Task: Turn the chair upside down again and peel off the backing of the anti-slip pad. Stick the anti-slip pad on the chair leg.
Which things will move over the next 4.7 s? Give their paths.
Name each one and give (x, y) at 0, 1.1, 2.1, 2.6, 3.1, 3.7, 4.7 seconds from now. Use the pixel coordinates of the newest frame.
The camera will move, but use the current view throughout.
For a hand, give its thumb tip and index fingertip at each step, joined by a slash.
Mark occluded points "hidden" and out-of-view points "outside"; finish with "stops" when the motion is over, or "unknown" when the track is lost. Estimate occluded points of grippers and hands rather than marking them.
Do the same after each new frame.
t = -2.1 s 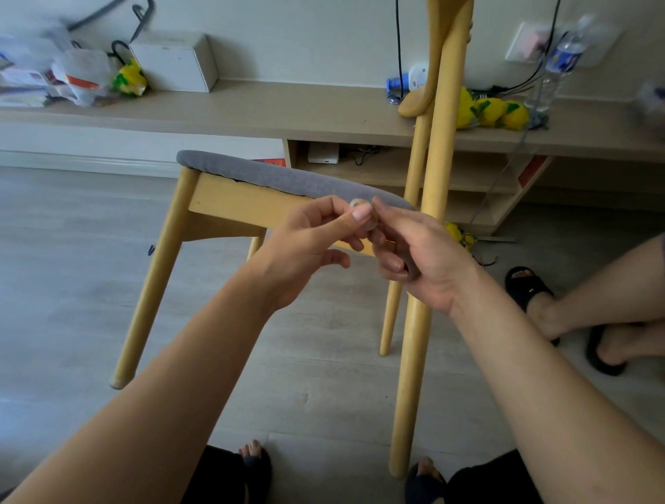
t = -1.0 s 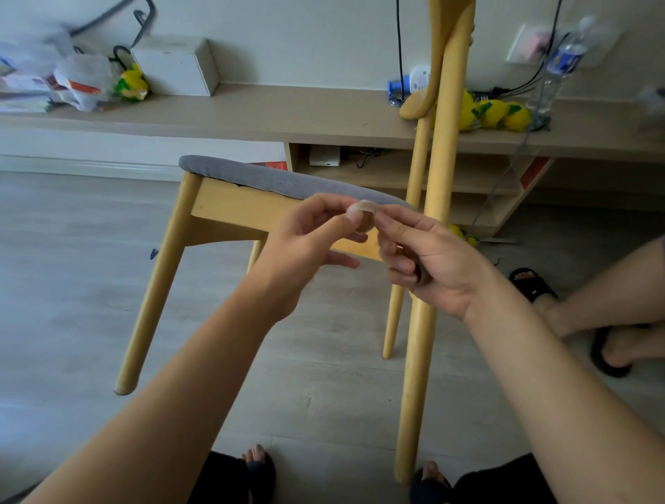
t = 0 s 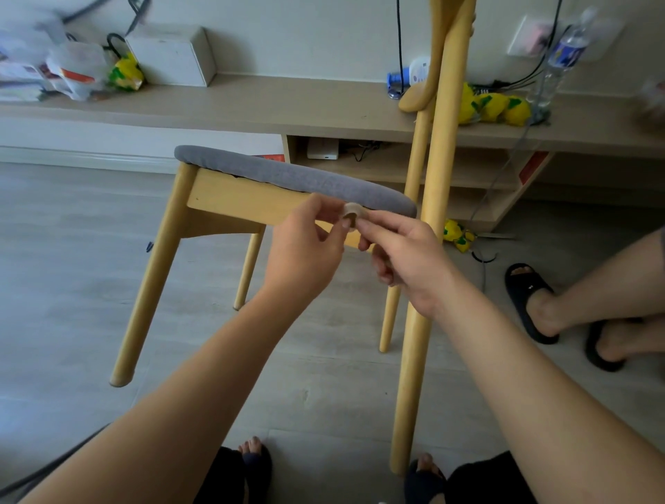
round translucent anti-slip pad: (352, 214) (424, 341) (374, 488) (394, 502) (397, 491) (393, 481) (399, 468)
left hand: (351, 216)/(346, 206) (421, 349)/(421, 323) (378, 470)/(377, 475) (387, 494)/outside (383, 484)/(396, 500) (381, 473)/(390, 494) (389, 461)/(398, 468)
right hand: (359, 218)/(347, 211) (428, 345)/(431, 329) (375, 475)/(365, 495) (389, 495)/outside (388, 492)/(385, 491) (401, 466)/(390, 481) (409, 451)/(402, 472)

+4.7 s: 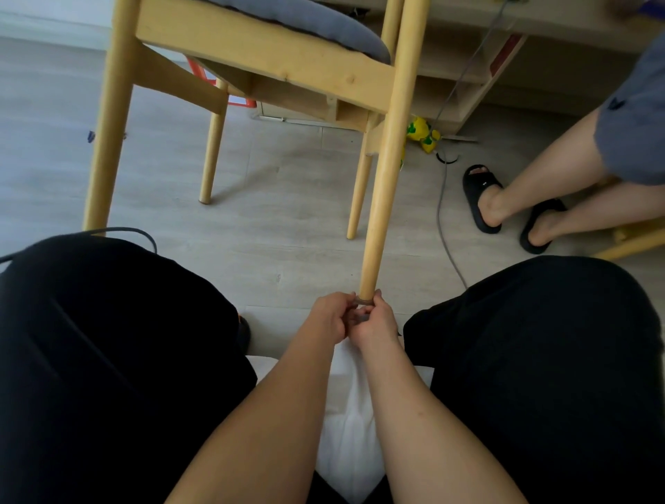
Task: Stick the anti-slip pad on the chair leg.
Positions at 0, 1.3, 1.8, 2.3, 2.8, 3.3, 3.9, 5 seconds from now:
left hand: (356, 300)/(363, 304) (342, 298)/(352, 296) (349, 288)/(350, 284) (349, 286)/(353, 290) (350, 292)/(355, 281) (369, 300)/(355, 280) (377, 296)/(359, 266) (371, 297)/(371, 306)
right hand: (373, 289)/(367, 300) (382, 304)/(376, 293) (376, 303)/(368, 298) (377, 296)/(368, 298) (394, 286)/(389, 288) (390, 304)/(380, 299) (396, 284)/(385, 281) (386, 307)/(372, 304)

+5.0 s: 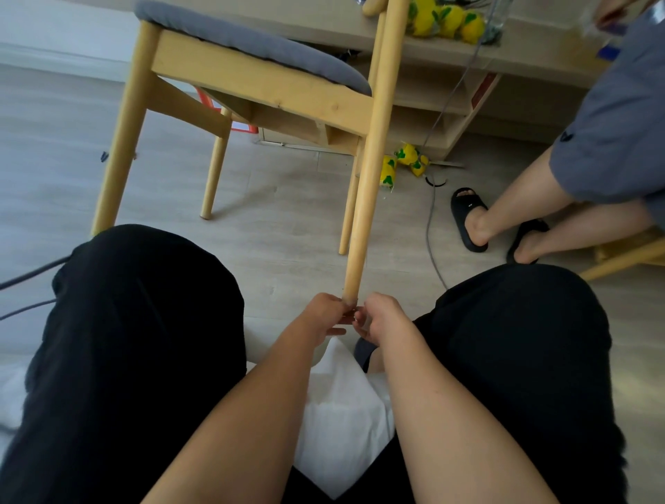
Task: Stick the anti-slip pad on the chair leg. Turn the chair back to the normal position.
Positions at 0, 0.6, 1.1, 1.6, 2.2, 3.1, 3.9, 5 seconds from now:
wooden chair with gray seat: (279, 88) (279, 88) (279, 88) (279, 88) (279, 88) (279, 88) (270, 94) (268, 161)
round translucent anti-slip pad: (349, 307) (348, 303) (348, 301) (347, 302) (350, 302) (192, 235) stops
left hand: (353, 302)/(354, 310) (356, 310)/(345, 297) (354, 310)/(350, 318) (339, 303)/(351, 305) (338, 276)/(337, 294) (348, 191)/(350, 162) (342, 136)/(349, 53) (273, 246)/(283, 165)
right hand: (367, 311)/(354, 308) (356, 318)/(354, 317) (353, 309)/(346, 303) (370, 295)/(364, 285) (378, 292)/(370, 286) (381, 195)/(375, 174) (361, 141)/(378, 139) (362, 104)/(369, 111)

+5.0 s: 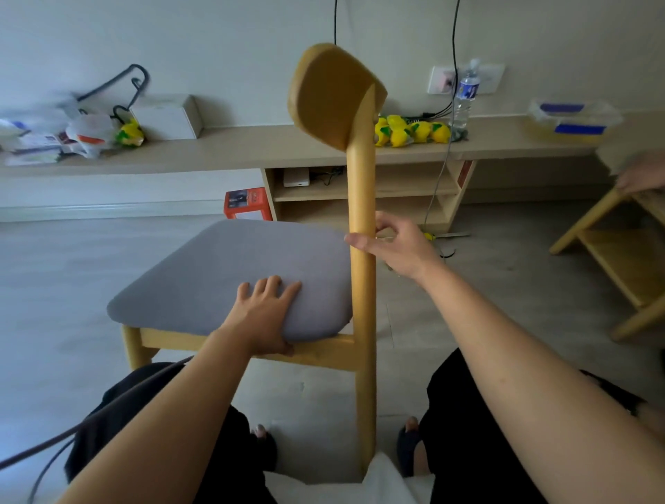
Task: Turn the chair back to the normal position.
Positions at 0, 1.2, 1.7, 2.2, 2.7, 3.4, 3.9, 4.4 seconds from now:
wooden chair with gray seat: (286, 270) (306, 230) (298, 235) (280, 241) (241, 242) (249, 246) (292, 244) (290, 235)
left hand: (296, 350)/(298, 277) (307, 300)/(316, 246) (364, 261)/(343, 248) (327, 257)/(310, 255) (195, 255)/(162, 257) (176, 254)/(170, 263) (228, 254)/(209, 247) (200, 220)/(184, 218)
right hand: (351, 232)/(359, 229) (336, 229)/(356, 237) (348, 202)/(352, 204) (374, 233)/(379, 227) (312, 242)/(332, 226) (307, 220)/(320, 217) (343, 268)/(359, 258) (353, 227)/(364, 232)

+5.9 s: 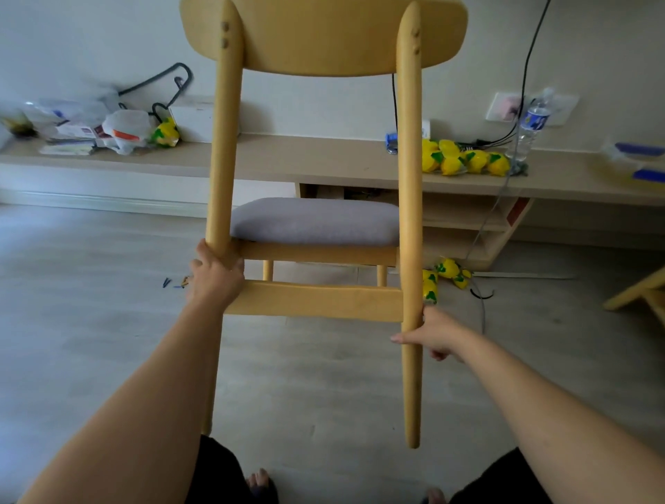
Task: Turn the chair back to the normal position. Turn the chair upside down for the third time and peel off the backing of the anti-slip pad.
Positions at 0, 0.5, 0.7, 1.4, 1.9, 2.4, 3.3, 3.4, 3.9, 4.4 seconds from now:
wooden chair with gray seat: (317, 234) (317, 208) (325, 202) (322, 210) (315, 221) stops
left hand: (241, 258)/(204, 243) (238, 313)/(193, 273) (225, 306)/(205, 286) (222, 293)/(209, 286) (215, 294)/(207, 285) (220, 285)/(211, 282) (369, 298)/(359, 275) (374, 305)/(365, 281) (353, 257)/(366, 257) (354, 244)/(347, 235)
right hand: (390, 342)/(409, 329) (387, 285)/(403, 285) (403, 264)/(426, 246) (412, 274)/(430, 284) (408, 271)/(424, 279) (406, 267)/(423, 272) (414, 303)/(409, 273) (411, 298)/(413, 268) (352, 256)/(358, 235) (365, 242)/(356, 236)

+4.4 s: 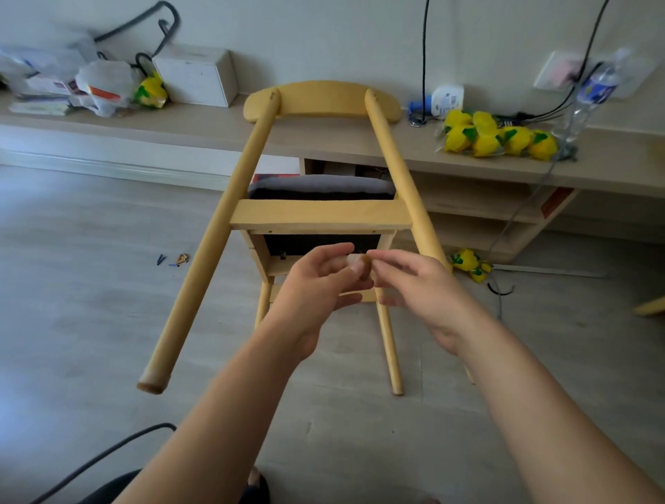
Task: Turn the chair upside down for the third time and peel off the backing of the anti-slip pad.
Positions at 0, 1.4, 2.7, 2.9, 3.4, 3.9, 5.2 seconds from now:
round translucent anti-slip pad: (359, 264) (392, 330) (391, 255) (399, 258) (391, 272) (374, 280) (372, 257)
left hand: (362, 264)/(354, 246) (384, 344)/(382, 336) (397, 263)/(388, 252) (397, 272)/(405, 240) (386, 295)/(395, 260) (369, 289)/(352, 278) (364, 258)/(349, 263)
right hand: (376, 259)/(365, 248) (399, 344)/(390, 337) (400, 241)/(389, 244) (403, 239)/(387, 243) (396, 256)/(400, 264) (384, 268)/(392, 272) (379, 266)/(385, 269)

